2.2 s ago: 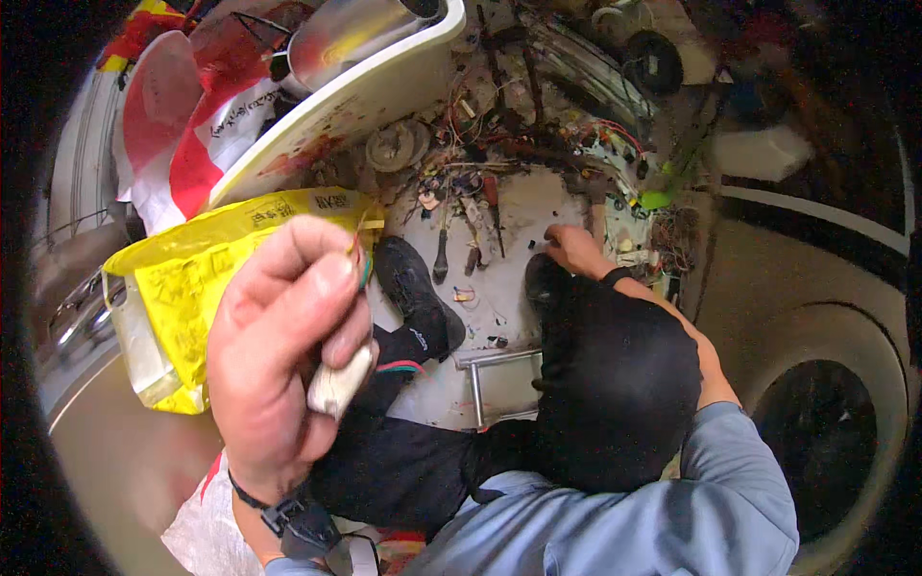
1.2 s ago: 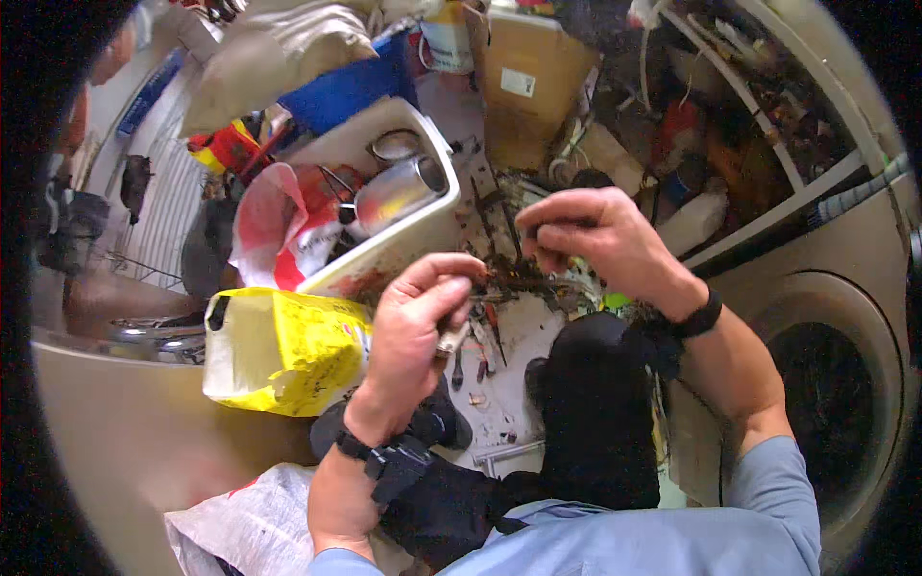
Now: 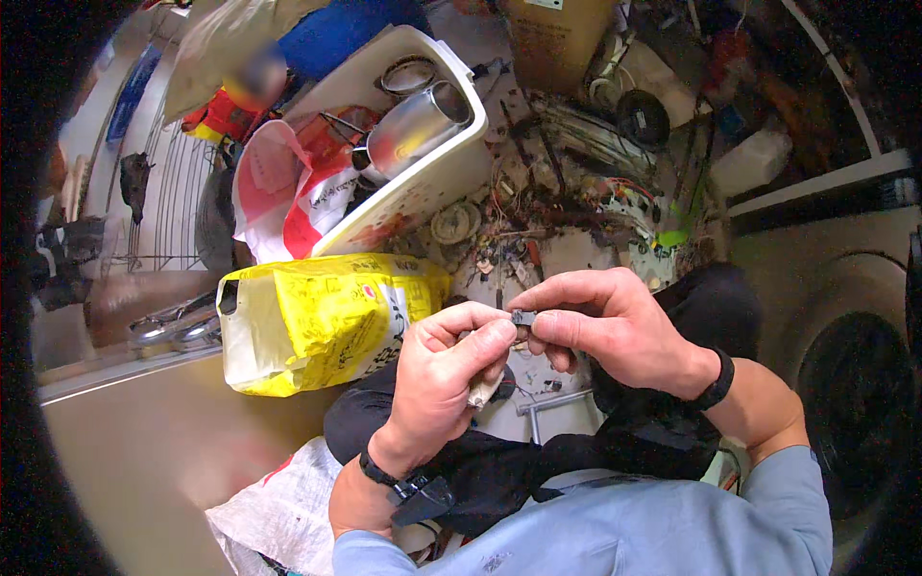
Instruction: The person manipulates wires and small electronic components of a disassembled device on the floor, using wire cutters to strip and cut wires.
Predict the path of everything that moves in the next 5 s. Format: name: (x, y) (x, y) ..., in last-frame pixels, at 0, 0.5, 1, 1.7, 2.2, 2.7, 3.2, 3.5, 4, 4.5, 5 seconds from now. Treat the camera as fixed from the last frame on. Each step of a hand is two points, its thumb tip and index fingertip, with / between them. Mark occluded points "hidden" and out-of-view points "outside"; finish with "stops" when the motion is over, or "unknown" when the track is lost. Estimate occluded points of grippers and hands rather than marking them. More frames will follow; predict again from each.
white cylindrical socket with thin wire leads: (484, 389) (488, 389) (491, 387) (446, 361) (406, 338) (367, 355) (377, 363) (380, 364) (373, 326) (451, 245) (456, 216)
red and green wires: hidden hidden hidden hidden (454, 324) (420, 346) (422, 354) (425, 351) (426, 330) (476, 273) (523, 162)
left hand: (506, 323)/(516, 328) (508, 321)/(521, 328) (512, 323)/(525, 325) (534, 300)/(540, 306) (392, 246)/(423, 249) (371, 327)/(328, 322) (367, 342)/(335, 336) (360, 319)/(341, 332) (333, 269)/(357, 284) (348, 207)/(430, 190) (404, 231)/(422, 179)
right hand: (536, 322)/(515, 321) (541, 326)/(517, 320) (544, 325)/(523, 316) (558, 292)/(548, 281) (609, 216)/(609, 219) (568, 300)/(570, 300) (554, 295)/(550, 288) (575, 278)/(574, 272) (567, 303)/(565, 296) (492, 281)/(462, 264) (505, 248)/(496, 267)

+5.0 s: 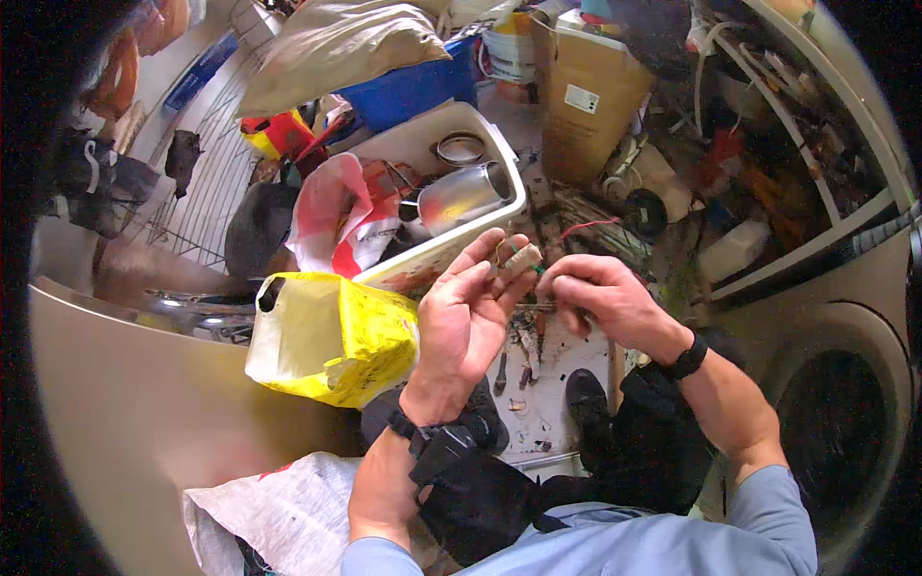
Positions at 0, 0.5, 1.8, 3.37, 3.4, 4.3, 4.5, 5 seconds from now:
white cylindrical socket with thin wire leads: (521, 261) (528, 265) (547, 317) (552, 344) (551, 344) (548, 362) (547, 363) (542, 370)
red and green wires: (573, 230) (576, 225) (598, 233) (567, 258) (566, 258) (555, 272) (564, 265) (557, 282)
left hand: (482, 264)/(499, 231) (515, 281)/(503, 228) (535, 292)/(536, 282) (540, 303)/(540, 300) (539, 303)/(539, 301) (555, 323)/(555, 321) (555, 333)/(554, 329) (558, 351)/(562, 340)
right hand: (553, 287)/(542, 303) (564, 257)/(549, 263) (590, 256)/(572, 263) (562, 290)/(555, 290) (563, 289)/(556, 290) (561, 303)/(557, 307) (563, 303)/(558, 308) (566, 322)/(560, 330)

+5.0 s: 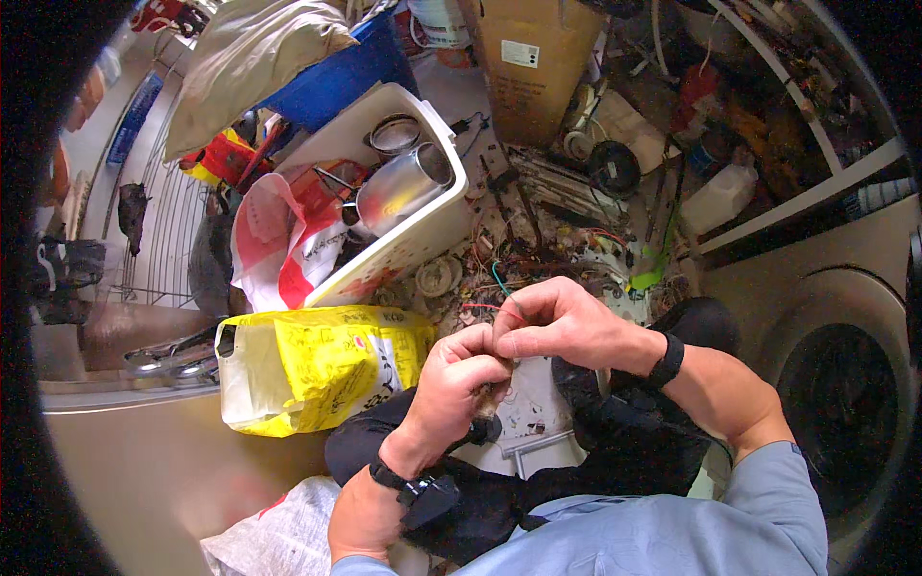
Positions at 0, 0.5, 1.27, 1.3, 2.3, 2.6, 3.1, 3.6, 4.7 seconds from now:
white cylindrical socket with thin wire leads: (487, 396) (483, 422) (470, 416) (469, 415) (488, 390) (491, 372) (474, 363) (477, 356) (480, 349)
red and green wires: (493, 291) (512, 340) (498, 284) (501, 271) (497, 295) (501, 281) (504, 275) (501, 305) (503, 291)
left hand: (505, 369)/(508, 356) (506, 405)/(511, 396) (489, 384)/(486, 386) (486, 382)/(484, 384) (466, 339)/(492, 343) (466, 344)/(481, 329) (465, 348)/(457, 328) (486, 360)/(476, 338) (484, 358)/(475, 340)
right hand: (505, 341)/(503, 346) (511, 388)/(512, 386) (507, 321)/(512, 320) (509, 299)/(513, 304) (493, 326)/(496, 336) (497, 307)/(500, 320) (502, 308)/(500, 323) (489, 338)/(491, 346) (494, 332)/(496, 333)

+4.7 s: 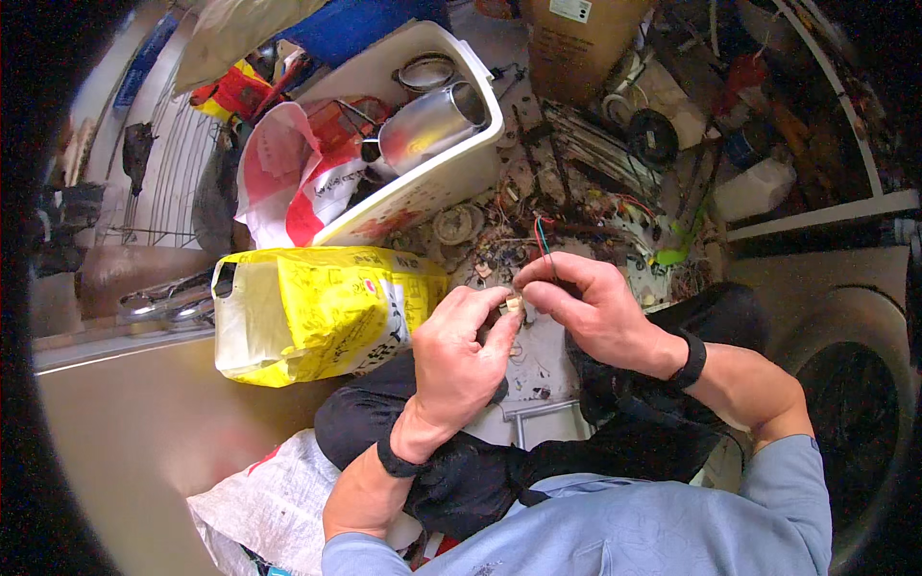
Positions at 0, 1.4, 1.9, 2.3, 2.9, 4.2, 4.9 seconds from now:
white cylindrical socket with thin wire leads: (510, 305) (514, 294) (516, 307) (524, 307) (518, 311) (510, 326) (521, 309)
red and green wires: (543, 243) (541, 236) (533, 254) (534, 259) (522, 264) stops
right hand: (529, 288)/(529, 290) (541, 287)/(545, 300) (532, 298)/(533, 303) (535, 299)/(539, 312) (526, 302)/(526, 320) (534, 293)/(527, 312) (540, 286)/(519, 301)

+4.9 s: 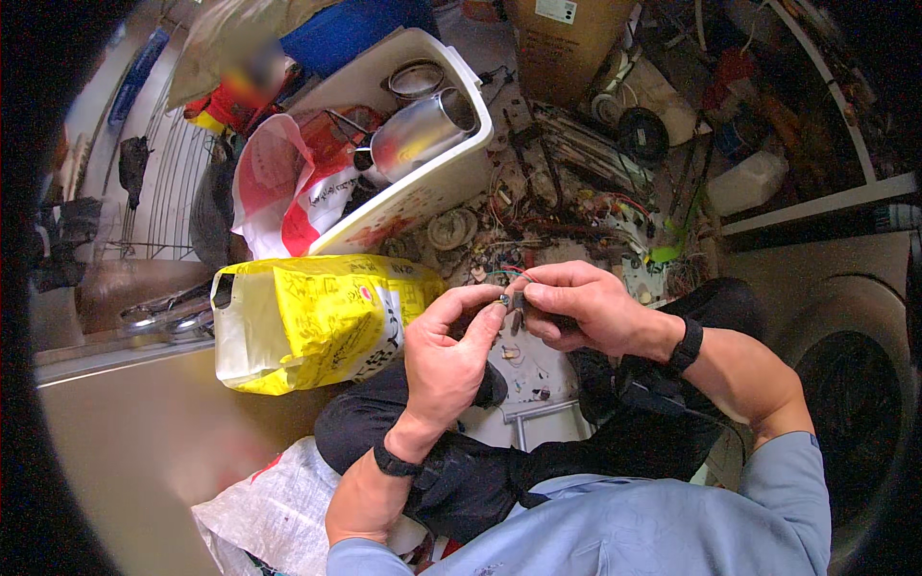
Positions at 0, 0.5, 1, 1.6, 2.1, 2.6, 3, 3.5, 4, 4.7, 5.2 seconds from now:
white cylindrical socket with thin wire leads: (511, 311) (413, 295) (394, 301) (389, 299) (363, 288) (401, 272) (482, 247) (531, 269) (529, 310) (532, 284) (536, 309)
red and green wires: (511, 271) (529, 227) (491, 325) (537, 246) hidden hidden hidden hidden hidden hidden hidden
left hand: (500, 307)/(502, 293) (394, 258)/(397, 243) (374, 260)/(377, 244) (367, 262)/(370, 247) (332, 251)/(339, 228) (382, 227)/(386, 210) (477, 236)/(484, 217) (533, 267)/(532, 256) (536, 270)/(540, 268) (530, 284)/(527, 286) (533, 317)/(527, 315)
right hand: (528, 287)/(509, 304) (532, 285)/(513, 284) (512, 361)/(520, 348) (540, 265)/(546, 279) (559, 284)/(562, 290) (559, 242)/(568, 230) (538, 221)/(523, 222) (548, 258)/(535, 257) (558, 250)/(543, 255) (560, 244)/(542, 255) (551, 308)/(552, 298)

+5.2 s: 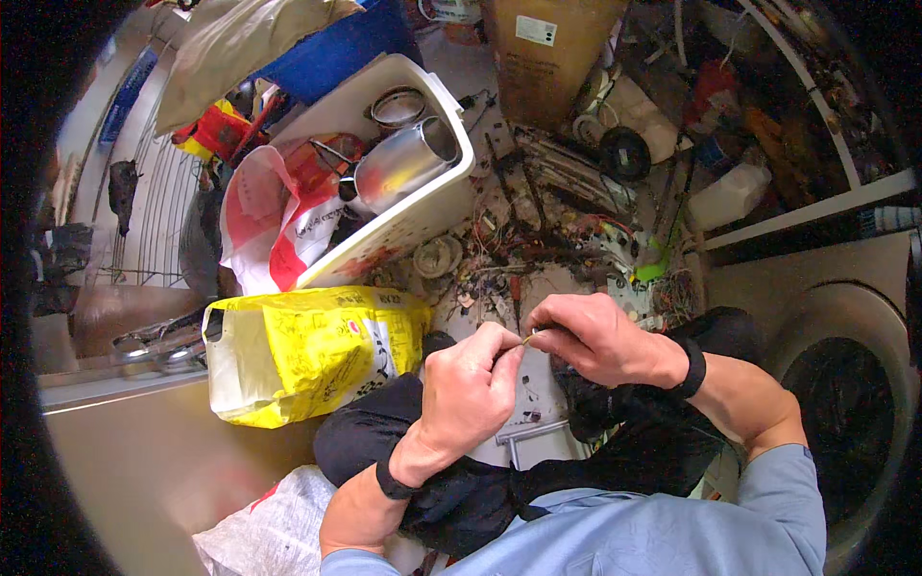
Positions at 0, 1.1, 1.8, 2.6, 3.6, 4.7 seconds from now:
white cylindrical socket with thin wire leads: (521, 343) (505, 366) (507, 347) (501, 345) (479, 337) (510, 359)
left hand: (519, 351)/(512, 349) (519, 328)/(521, 328) (502, 316)/(508, 305) (496, 306)/(507, 295) (461, 294)/(483, 294) (513, 322)/(522, 320)
right hand: (536, 341)/(537, 331) (550, 298)/(546, 303) (530, 326)/(529, 319) (537, 297)/(538, 320) (539, 308)/(547, 339) (527, 318)/(534, 347)

